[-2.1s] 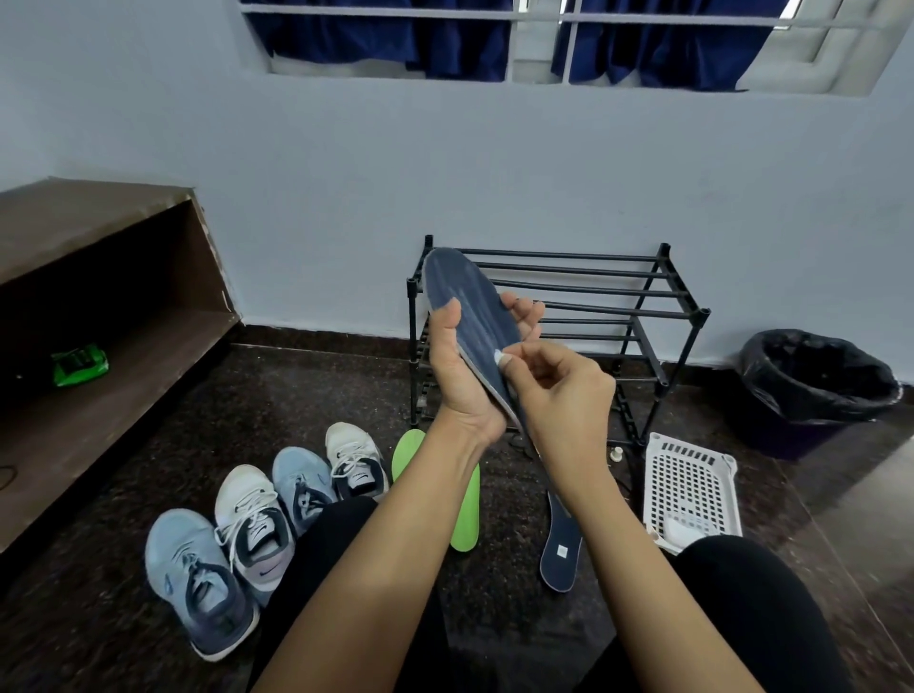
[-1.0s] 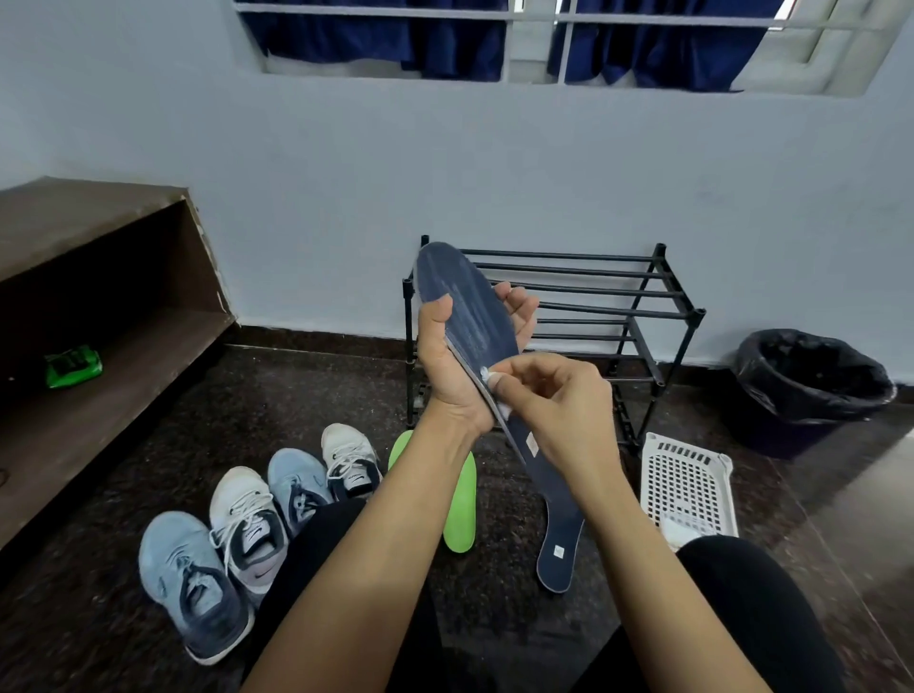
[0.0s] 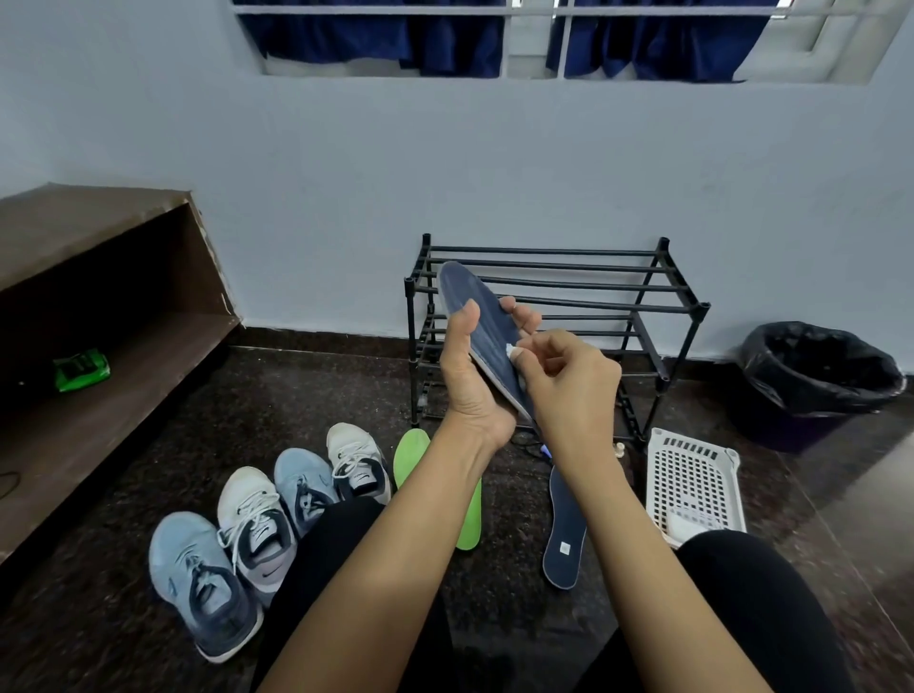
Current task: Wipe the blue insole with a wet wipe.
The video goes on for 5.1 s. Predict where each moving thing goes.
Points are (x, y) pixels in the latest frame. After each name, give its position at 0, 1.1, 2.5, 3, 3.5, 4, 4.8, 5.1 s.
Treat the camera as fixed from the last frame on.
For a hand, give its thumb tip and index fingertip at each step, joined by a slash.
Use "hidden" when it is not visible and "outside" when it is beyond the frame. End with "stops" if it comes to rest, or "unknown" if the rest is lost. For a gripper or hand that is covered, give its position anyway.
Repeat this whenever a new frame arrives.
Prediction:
dark blue insole: (503, 366) (511, 416) (515, 406) (528, 402) (508, 418) (517, 403) (517, 409) (512, 420)
small white wet wipe: (513, 351) (488, 375) (500, 369) (527, 351) (484, 378) (506, 358) (510, 351) (490, 379)
left hand: (498, 305)/(527, 303) (494, 304)/(524, 296) (503, 323)/(526, 305) (526, 337)/(552, 315) (484, 304)/(515, 286) (499, 313)/(522, 306) (499, 315)/(533, 310) (476, 299)/(512, 293)
right hand: (517, 346)/(520, 350) (489, 378)/(486, 374) (499, 371)/(497, 366) (531, 353)/(526, 354) (487, 378)/(486, 376) (507, 360)/(506, 362) (516, 357)/(513, 355) (495, 380)/(492, 377)

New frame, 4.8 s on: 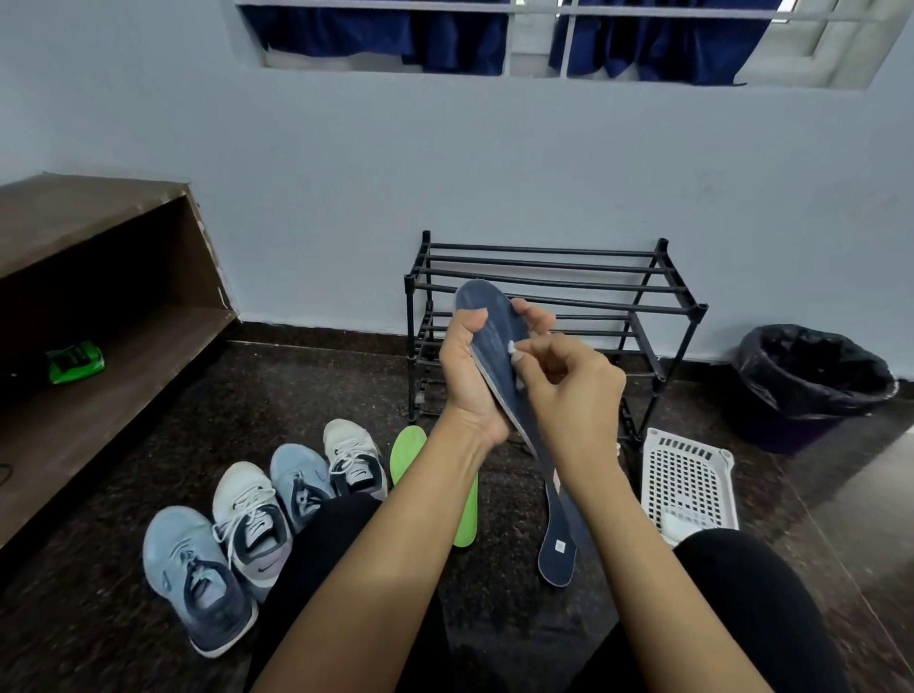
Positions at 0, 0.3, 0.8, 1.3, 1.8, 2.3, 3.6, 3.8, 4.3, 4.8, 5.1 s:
dark blue insole: (520, 406) (514, 417) (526, 398) (515, 402) (514, 406) (511, 402) (520, 405) (513, 421) (513, 395) (525, 406) (522, 429)
small white wet wipe: (513, 349) (492, 376) (530, 338) (513, 365) (509, 345) (502, 358) (505, 358) (489, 380) (505, 350) (513, 345) (494, 380)
left hand: (503, 312)/(536, 308) (480, 295)/(516, 290) (514, 323)/(545, 316) (492, 311)/(523, 306) (492, 315)/(525, 314) (481, 307)/(518, 306) (501, 308)/(539, 307) (484, 291)/(522, 297) (499, 311)/(538, 309) (505, 322)/(543, 319) (495, 310)/(529, 306)
right hand: (519, 355)/(516, 353) (497, 377)/(494, 374) (539, 342)/(535, 339) (517, 359)/(517, 361) (516, 349)/(513, 345) (505, 357)/(504, 356) (512, 359)/(509, 347) (492, 384)/(488, 372) (511, 348)/(512, 344) (516, 346)/(516, 341) (500, 383)/(495, 375)

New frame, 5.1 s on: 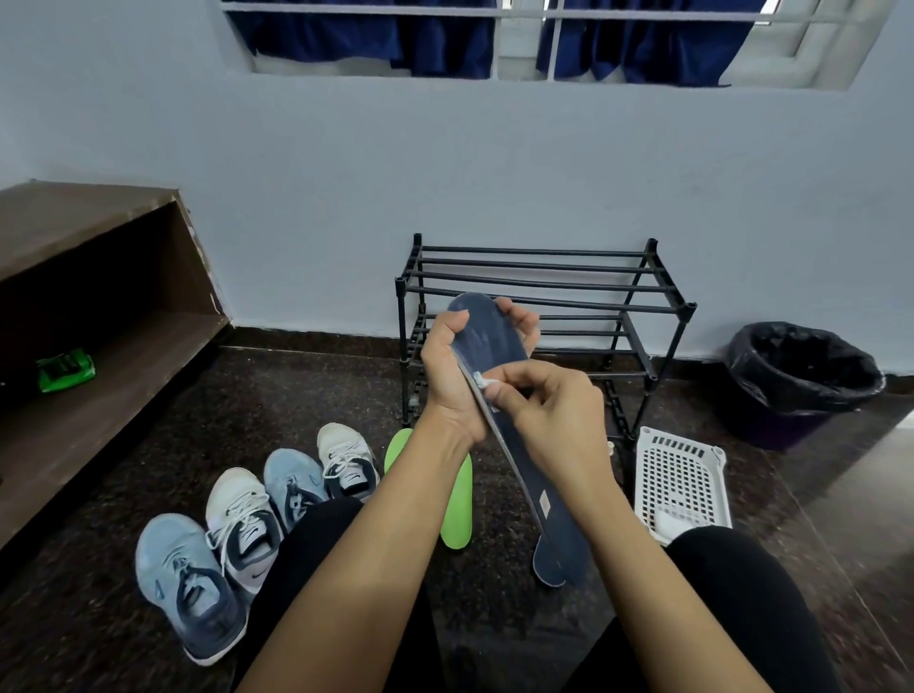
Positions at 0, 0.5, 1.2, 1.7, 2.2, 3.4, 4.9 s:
small white wet wipe: (481, 381) (491, 352) (489, 344) (474, 372) (471, 376) (494, 342) (502, 355)
left hand: (481, 312)/(515, 307) (490, 317)/(517, 317) (479, 317)/(511, 314) (472, 309)/(504, 308) (463, 307)/(490, 305) (476, 320)/(498, 324) (474, 321)/(497, 324)
right hand: (488, 385)/(482, 377) (495, 349)/(495, 347) (492, 343)/(491, 339) (479, 371)/(479, 369) (475, 379)/(471, 372) (501, 344)/(505, 342) (505, 352)/(508, 363)

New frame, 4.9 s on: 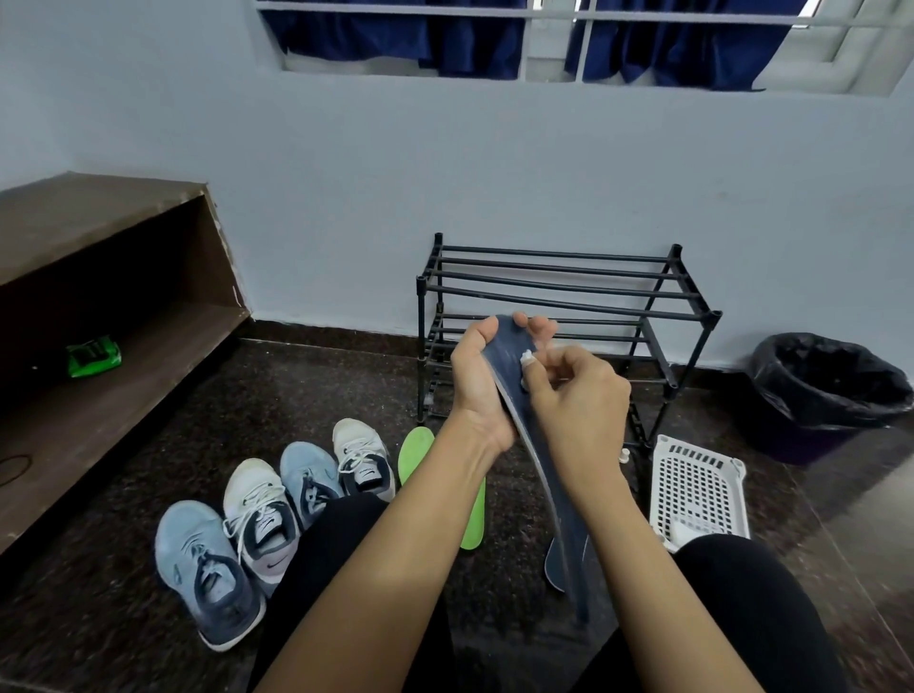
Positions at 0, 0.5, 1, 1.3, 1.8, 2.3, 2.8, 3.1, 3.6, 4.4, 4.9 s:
dark blue insole: (540, 449) (545, 451) (550, 459) (550, 457) (541, 449) (531, 451) (534, 429) (540, 452) (530, 445) (519, 450) (516, 429)
small white wet wipe: (527, 357) (531, 342) (534, 345) (527, 368) (526, 347) (495, 387) (524, 352) (497, 386) (502, 366) (482, 381) (491, 358)
left hand: (499, 322)/(524, 326) (513, 329)/(547, 329) (516, 331)/(549, 333) (509, 319)/(533, 322) (507, 322)/(531, 324) (490, 306)/(513, 304) (506, 329)/(528, 321) (497, 319)/(519, 313) (505, 319)/(532, 317) (496, 306)/(523, 313) (510, 317)/(541, 329)
right hand: (530, 354)/(533, 365) (537, 340)/(537, 343) (542, 347)/(541, 356) (532, 364)/(533, 377) (533, 349)/(530, 349) (498, 384)/(494, 385) (529, 350)/(526, 350) (501, 386)/(498, 383) (508, 365)/(505, 363) (488, 383)/(481, 378) (496, 361)/(492, 354)

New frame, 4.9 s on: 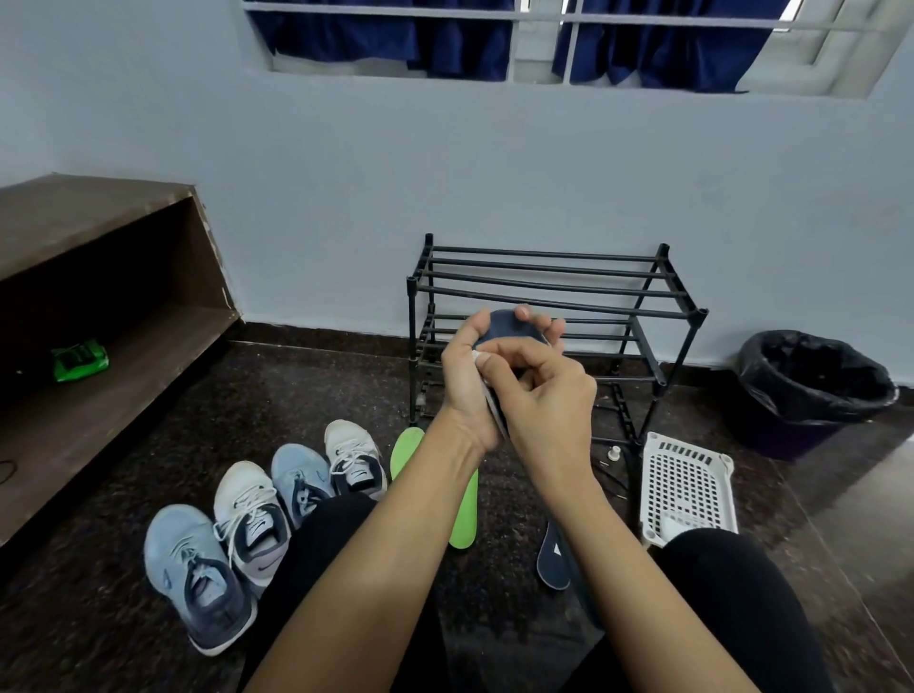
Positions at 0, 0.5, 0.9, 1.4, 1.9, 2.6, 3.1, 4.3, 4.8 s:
dark blue insole: (504, 426) (501, 432) (514, 445) (508, 432) (506, 444) (509, 457) (524, 465) stops
small white wet wipe: (478, 356) (472, 383) (482, 358) (484, 360) (476, 373) (473, 372) (491, 349) (500, 356) (483, 358)
left hand: (497, 315)/(528, 327) (476, 300)/(502, 305) (497, 311)/(527, 318) (489, 310)/(510, 314) (458, 290)/(494, 311) (461, 301)/(486, 319) (470, 315)/(498, 333) (470, 312)/(491, 330) (461, 303)/(508, 319)
right hand: (484, 358)/(479, 352) (478, 381)/(472, 379) (489, 360)/(482, 354) (492, 361)/(484, 356) (481, 374)/(477, 370) (478, 373)/(475, 368) (494, 349)/(493, 346) (501, 354)/(505, 355) (487, 356)/(484, 354)

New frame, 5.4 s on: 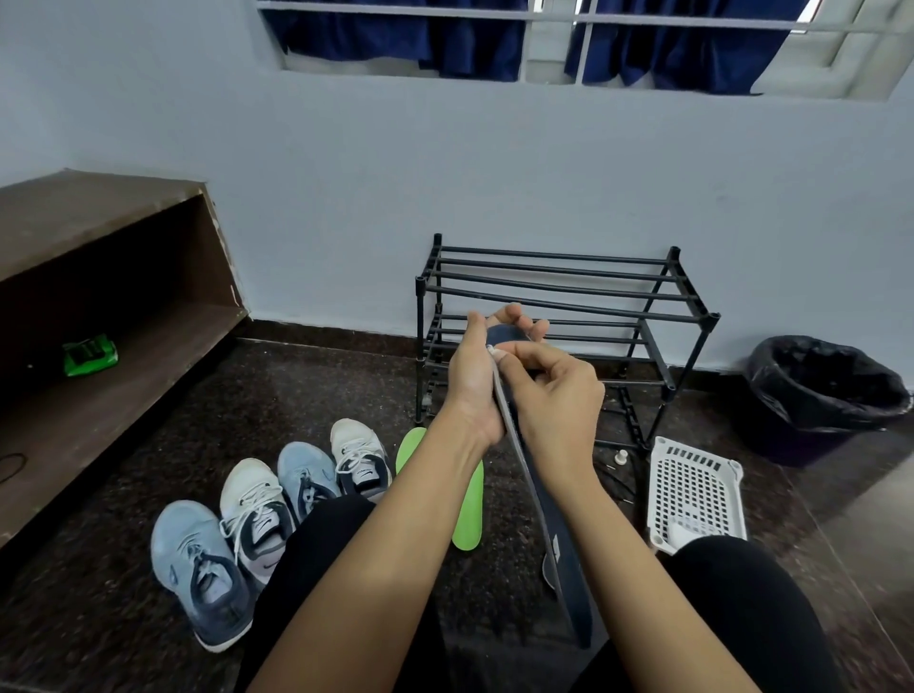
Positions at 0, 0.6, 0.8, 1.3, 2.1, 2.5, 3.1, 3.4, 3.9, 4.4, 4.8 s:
dark blue insole: (536, 476) (533, 478) (538, 486) (538, 482) (548, 497) (553, 496) (537, 496) (549, 501) stops
small white wet wipe: (496, 351) (491, 359) (501, 343) (489, 373) (514, 338) (523, 341) (508, 350) (516, 340) (526, 361) (527, 363) (528, 354)
left hand: (473, 314)/(521, 321) (473, 313)/(516, 321) (481, 322)/(536, 327) (478, 309)/(511, 328) (501, 326)/(541, 333) (506, 328)/(551, 331) (493, 329)/(537, 330) (500, 333)/(545, 335) (505, 334)/(548, 336) (500, 332)/(544, 332) (495, 331)/(536, 330)
right hand: (499, 350)/(493, 347) (495, 361)/(488, 354) (505, 341)/(502, 335) (491, 372)/(485, 369) (517, 333)/(516, 333) (530, 340)/(532, 340) (513, 351)/(514, 350) (523, 338)/(523, 342) (535, 356)/(535, 358) (534, 356)/(537, 362) (537, 348)/(542, 352)

